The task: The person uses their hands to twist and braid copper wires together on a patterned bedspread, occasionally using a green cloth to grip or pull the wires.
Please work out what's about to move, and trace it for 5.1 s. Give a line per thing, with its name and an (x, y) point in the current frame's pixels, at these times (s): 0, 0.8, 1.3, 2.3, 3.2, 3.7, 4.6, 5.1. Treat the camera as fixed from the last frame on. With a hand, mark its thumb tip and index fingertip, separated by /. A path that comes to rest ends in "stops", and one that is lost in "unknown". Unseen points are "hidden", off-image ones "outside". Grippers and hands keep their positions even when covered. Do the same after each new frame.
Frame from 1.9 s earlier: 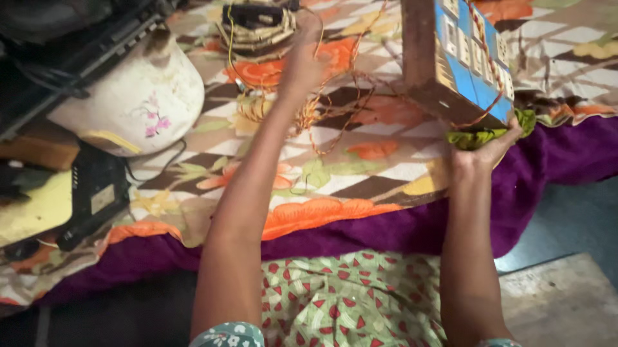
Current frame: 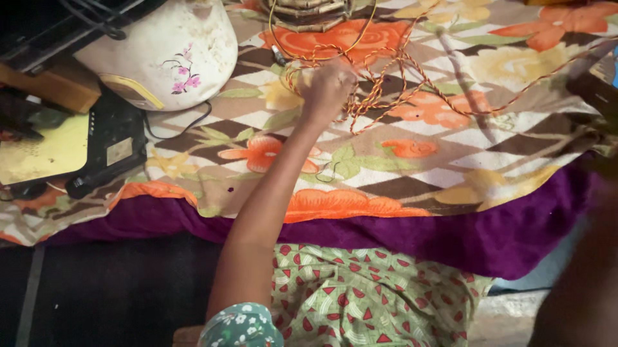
green cloth: hidden (570, 118) (589, 144) (461, 122) (439, 129) (519, 91) (383, 91) (412, 68)
twisted red and yellow wire: (372, 89) (425, 111) (495, 119) (508, 155) (490, 120) (474, 128) (499, 115) (496, 104)
left hand: (353, 80)/(351, 74) (485, 119)/(499, 91) (414, 92)/(439, 74) (428, 127)/(420, 125) (411, 128)/(411, 125) (366, 98)/(364, 102) (361, 114)/(360, 104) (362, 97)/(360, 94)

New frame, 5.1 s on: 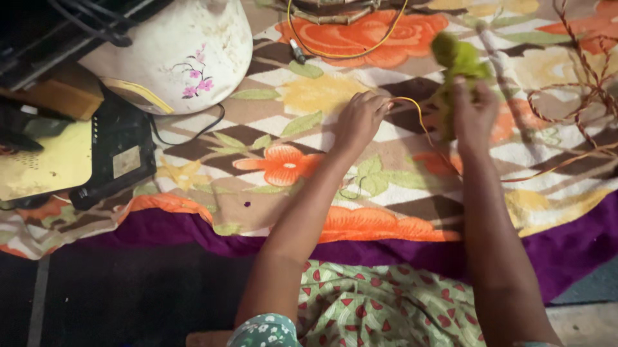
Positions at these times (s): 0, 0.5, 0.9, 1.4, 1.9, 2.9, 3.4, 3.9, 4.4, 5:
green cloth: (458, 72) (413, 64) (471, 51) (412, 98) (397, 70) (400, 108) (394, 114) (399, 43) (396, 122) (396, 86)
twisted red and yellow wire: (565, 130) (560, 129) (550, 122) (557, 116) (554, 117) (550, 115) (550, 116) (552, 110) (546, 117) (546, 115)
left hand: (390, 105)/(388, 101) (407, 81)/(408, 75) (391, 75)/(394, 71) (405, 74)/(410, 70) (402, 77)/(401, 75) (394, 70)/(396, 67) (390, 69)/(393, 64) (393, 68)/(393, 68) (356, 58)/(358, 56) (386, 61)/(385, 59)
right hand: (455, 84)/(450, 87) (423, 74)/(420, 65) (470, 69)/(461, 84) (413, 80)/(419, 60) (417, 75)/(415, 77) (419, 67)/(416, 80) (406, 74)/(405, 82) (410, 71)/(410, 63) (394, 91)/(401, 99) (399, 82)/(400, 78)

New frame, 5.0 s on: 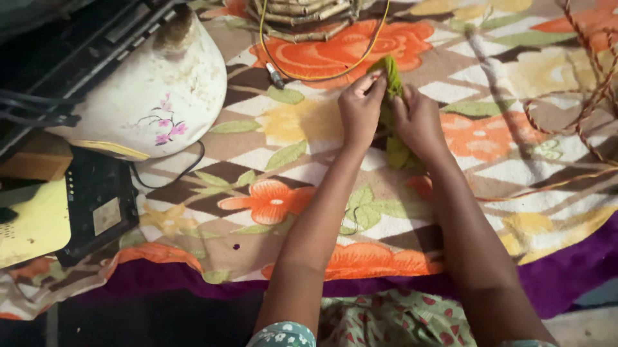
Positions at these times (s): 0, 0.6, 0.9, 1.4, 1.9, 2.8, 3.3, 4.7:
green cloth: (392, 101) (404, 134) (422, 64) (452, 70) (422, 70) (448, 76) (428, 69) (456, 53)
left hand: (380, 75)/(379, 70) (372, 73)/(378, 66) (404, 82)/(405, 81) (391, 76)/(391, 76) (408, 93)/(407, 88) (413, 93)/(415, 84) (411, 95)/(412, 85) (401, 93)/(403, 84)
right hand: (395, 98)/(396, 92) (404, 112)/(398, 114) (425, 86)/(424, 70) (456, 74)/(454, 80) (434, 72)/(430, 78) (475, 63)/(462, 71) (443, 80)/(436, 89) (456, 76)/(448, 80)

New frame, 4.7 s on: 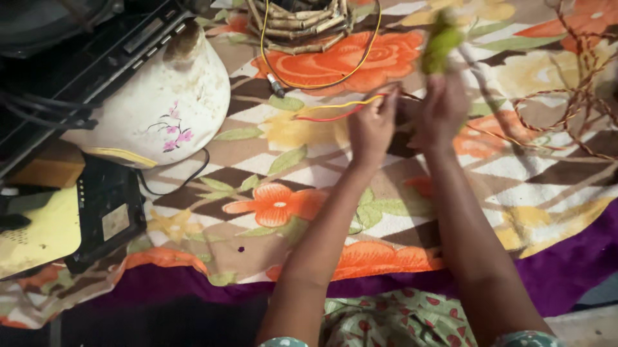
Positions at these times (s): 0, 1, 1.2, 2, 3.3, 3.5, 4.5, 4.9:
green cloth: (439, 50) (425, 109) (446, 121) (444, 117) (394, 90) (396, 83) (375, 81) (405, 98)
twisted red and yellow wire: (550, 127) (542, 122) (544, 118) (540, 114) (531, 111) (533, 107) (527, 89) (532, 98)
left hand: (389, 92)/(390, 83) (385, 87)/(389, 80) (395, 87)/(395, 81) (382, 88)/(383, 80) (381, 88)/(383, 83) (387, 90)/(389, 85) (359, 82)/(363, 75) (338, 78)/(345, 77)
right hand: (441, 72)/(435, 77) (435, 69)/(436, 77) (410, 74)/(413, 87) (407, 75)/(409, 82) (393, 93)/(398, 85) (403, 81)/(407, 87) (377, 93)/(378, 76) (396, 90)/(398, 74)

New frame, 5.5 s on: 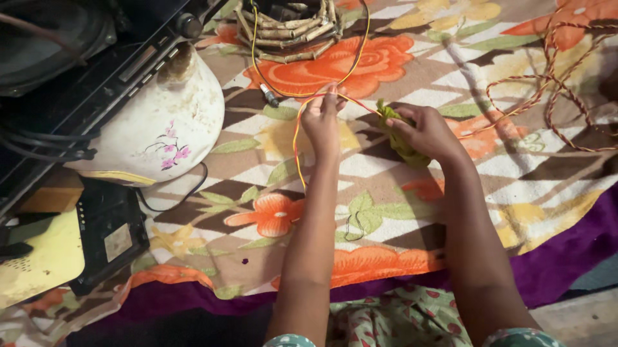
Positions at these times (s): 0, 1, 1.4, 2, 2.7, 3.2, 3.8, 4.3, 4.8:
green cloth: (398, 135) (411, 116) (378, 90) (428, 138) (427, 152) (412, 179) (436, 126) (399, 120) (394, 118)
twisted red and yellow wire: (512, 112) (516, 108) (510, 114) (520, 133) (527, 138) (512, 130) (526, 109) (505, 100) (491, 67)
left hand: (335, 90)/(340, 84) (357, 92)/(363, 89) (368, 97)/(372, 98) (367, 107)/(371, 111) (402, 163)/(401, 154) (410, 156)/(414, 144) (421, 160)/(420, 152) (400, 143)/(401, 140) (396, 136)/(396, 131)
right hand: (389, 120)/(388, 112) (409, 125)/(416, 101) (383, 107)/(385, 92) (428, 143)/(438, 139) (446, 149)/(447, 147) (455, 167)/(440, 153) (468, 101)/(453, 101) (419, 102)/(409, 105) (411, 106)/(399, 107)

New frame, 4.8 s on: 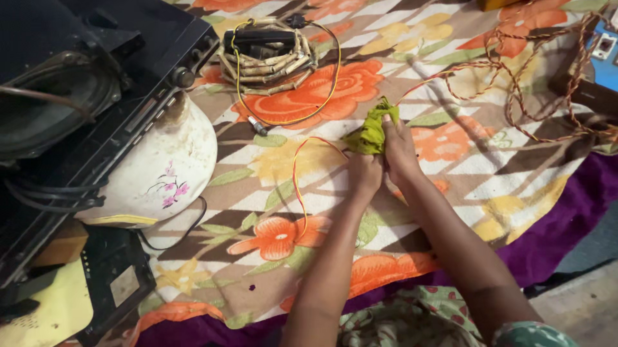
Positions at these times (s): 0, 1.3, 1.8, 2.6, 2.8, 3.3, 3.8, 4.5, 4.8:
green cloth: (374, 129) (391, 135) (421, 115) (387, 119) (408, 105) (374, 115) (370, 120) (393, 104) (378, 126)
twisted red and yellow wire: (449, 73) (435, 100) (433, 79) (429, 98) (430, 81) (427, 96) (424, 92) (433, 85) (427, 94)
left hand: (378, 145)/(377, 140) (376, 135)/(384, 132) (380, 142)/(386, 134) (379, 138)/(378, 132) (377, 138)/(377, 132) (369, 136)/(366, 137) (374, 137)/(372, 138) (385, 142)/(385, 139) (381, 140)/(379, 138)
right hand: (386, 117)/(376, 119) (393, 119)/(385, 121) (438, 99)/(422, 101) (405, 103)/(396, 104) (428, 90)/(413, 93) (380, 125)/(374, 115) (385, 117)/(385, 114) (406, 94)/(405, 92) (390, 124)/(389, 119)

